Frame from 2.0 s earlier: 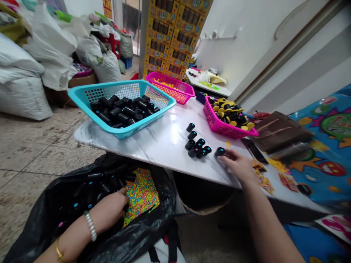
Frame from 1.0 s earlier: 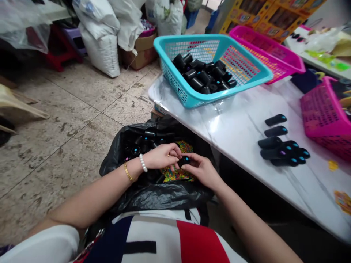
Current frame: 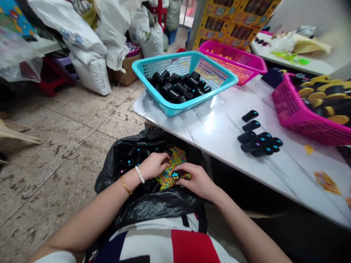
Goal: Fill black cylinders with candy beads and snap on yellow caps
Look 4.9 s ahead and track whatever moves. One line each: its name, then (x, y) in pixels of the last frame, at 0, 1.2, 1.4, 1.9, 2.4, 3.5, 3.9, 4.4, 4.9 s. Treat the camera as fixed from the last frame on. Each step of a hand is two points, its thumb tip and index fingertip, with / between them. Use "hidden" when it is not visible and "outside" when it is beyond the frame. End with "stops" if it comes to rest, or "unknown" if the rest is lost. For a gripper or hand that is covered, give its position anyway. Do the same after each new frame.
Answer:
bunch of black cylinders: (258, 138) (258, 138) (258, 138) (260, 139) (263, 128) (270, 128) (266, 129) stops
black cylinder with blue dot: (275, 143) (275, 143) (275, 143) (274, 142) (276, 128) hidden hidden hidden hidden
black cylinder with blue dot: (175, 175) (219, 179) (282, 178) (284, 157) (290, 137) (292, 136) (287, 140) (287, 140) hidden
left hand: (166, 163)/(171, 160) (175, 167)/(177, 165) (201, 167)/(200, 154) (252, 157)/(249, 126) (257, 145)/(250, 107) (262, 141)/(260, 118) (259, 142)/(253, 116) (260, 138)/(255, 125) (169, 194)/(174, 183)
right hand: (178, 180)/(173, 171) (217, 185)/(213, 172) (275, 182)/(273, 172) (265, 159)/(276, 141) (265, 144)/(270, 129) (268, 143)/(272, 129) (275, 145)/(298, 129) (307, 148)/(312, 135) (206, 77)/(204, 79)

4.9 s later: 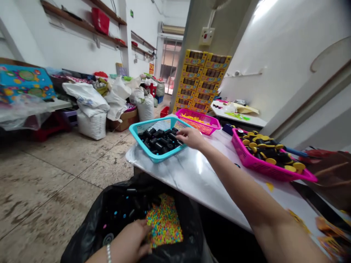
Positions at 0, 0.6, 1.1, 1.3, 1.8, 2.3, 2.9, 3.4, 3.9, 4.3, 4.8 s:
black cylinder with purple dot: (177, 137) (157, 202) (151, 221) (162, 218) (244, 194) (242, 187) stops
black cylinder with purple dot: hidden hidden hidden hidden hidden (158, 193) (156, 196) (162, 208) (158, 225) (158, 218) (158, 223)
black cylinder with blue dot: hidden hidden hidden hidden hidden (148, 232) (143, 227) (148, 239) (148, 231) (149, 230) (148, 227)
left hand: (154, 254)/(159, 238) (139, 215)/(144, 209) (140, 208)/(144, 204) (149, 214)/(152, 212) (159, 231)/(163, 231) (146, 234)/(149, 233) (142, 229)/(148, 218) (144, 241)/(152, 230) (147, 235)/(154, 224) stops
right hand: (178, 136)/(178, 136) (164, 205)/(157, 193) (154, 227)/(146, 219) (166, 223)/(161, 213) (245, 201)/(246, 193) (219, 208)/(220, 201) (165, 200)/(159, 200) (164, 214)/(161, 214) (169, 225)/(162, 219) (158, 226)/(156, 217) (163, 227)/(157, 225)

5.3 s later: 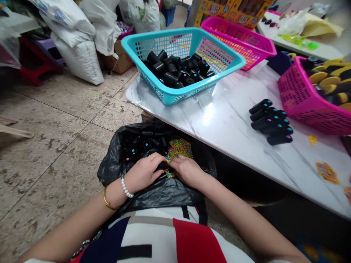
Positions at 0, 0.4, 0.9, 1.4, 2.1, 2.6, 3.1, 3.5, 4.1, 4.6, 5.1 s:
black cylinder with purple dot: (172, 169) (175, 168) (190, 166) (217, 162) (255, 136) stops
black cylinder with blue dot: (162, 166) (160, 164) (162, 167) (165, 172) (169, 170) (174, 163) (170, 166) (171, 168) (234, 161) (265, 143) (265, 143)
black cylinder with blue dot: hidden hidden hidden hidden hidden hidden hidden hidden (161, 155) (168, 163) (166, 164)
left hand: (162, 170)/(166, 163) (160, 167)/(165, 160) (162, 171)/(168, 165) (161, 175)/(171, 169) (172, 178)/(169, 158) (164, 168)/(165, 161) (161, 162)/(161, 159) (155, 160)/(158, 146) (160, 161)/(162, 148) (166, 167)/(170, 158) (164, 169)/(165, 161)
right hand: (174, 168)/(169, 166) (176, 172)/(169, 168) (195, 169)/(187, 163) (215, 169)/(217, 156) (177, 177)/(171, 165) (177, 166)/(172, 156) (173, 165)/(170, 165) (175, 171)/(171, 165) (230, 167)/(236, 156) (254, 154)/(255, 164) (172, 169)/(165, 157)

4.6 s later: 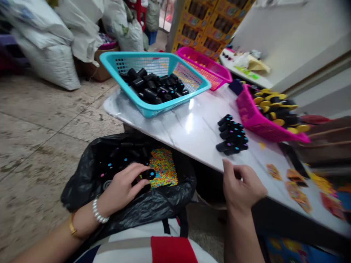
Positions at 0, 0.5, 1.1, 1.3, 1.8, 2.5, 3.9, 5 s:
black cylinder with blue dot: (148, 175) (150, 176) (163, 179) (167, 176) (235, 159) (232, 147) (236, 148) (236, 148)
black cylinder with blue dot: hidden hidden (145, 188) (146, 184) (145, 181) (146, 180) (166, 178) (177, 177)
left hand: (147, 180)/(152, 169) (145, 181)/(146, 172) (142, 194)/(148, 185) (143, 189)/(151, 180) (143, 185)/(152, 177) (144, 184)/(152, 176) (144, 175)/(152, 167) (148, 181)/(154, 174)
right hand: (223, 160)/(224, 169) (153, 181)/(146, 169) (163, 183)/(159, 175) (169, 180)/(166, 170) (234, 162)/(242, 158) (221, 151)/(220, 145) (168, 181)/(167, 172) (180, 181)/(178, 173)

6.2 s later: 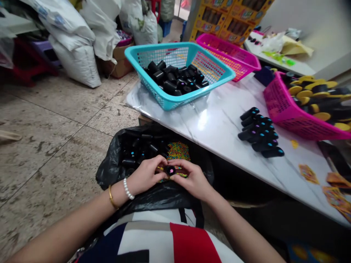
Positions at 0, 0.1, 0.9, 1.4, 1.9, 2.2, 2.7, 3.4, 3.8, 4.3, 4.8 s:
black cylinder with pink dot: (170, 170) (174, 163) (190, 171) (263, 158) (263, 153) stops
black cylinder with blue dot: hidden hidden hidden (159, 168) (171, 172) (176, 169) (170, 161) (179, 172) (242, 157) (240, 118) (240, 118)
left hand: (166, 174)/(168, 167) (163, 169)/(165, 163) (154, 172)/(158, 170) (158, 170)/(162, 166) (167, 174)/(170, 168) (162, 174)/(167, 166) (161, 162)/(162, 159) (161, 167)/(169, 158) (161, 160)/(166, 159) (172, 166)/(173, 158) (172, 166)/(176, 161)
right hand: (174, 174)/(170, 164) (174, 168)/(171, 160) (191, 177)/(189, 167) (263, 161)/(269, 163) (178, 182)/(175, 167) (178, 165)/(179, 164) (173, 164)/(167, 157) (180, 178)/(176, 167) (244, 162)/(252, 158) (235, 157)/(237, 156) (177, 169)/(175, 156)

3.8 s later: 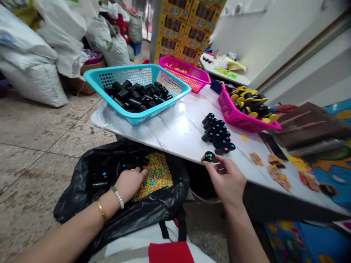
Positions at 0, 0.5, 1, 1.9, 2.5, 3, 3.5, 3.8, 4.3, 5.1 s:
black cylinder with blue dot: (208, 157) (202, 124) stops
black cylinder with blue dot: hidden (148, 175) (151, 175) (144, 186) (141, 184) (143, 187) (163, 177) (153, 179) (151, 186) (187, 159)
left hand: (139, 175)/(145, 173) (149, 179)/(150, 171) (149, 179)/(152, 173) (139, 170)/(137, 169) (139, 173)/(138, 169) (138, 172)/(144, 163) (139, 175)/(142, 169) (139, 174)/(138, 170) stops
right hand: (207, 162)/(212, 158) (200, 159)/(202, 158) (153, 181)/(150, 169) (147, 186)/(144, 184) (149, 184)/(138, 184) (145, 191)/(141, 188) (166, 182)/(161, 171) (156, 182)/(149, 177) (153, 190)/(146, 183) (189, 163)/(189, 154)

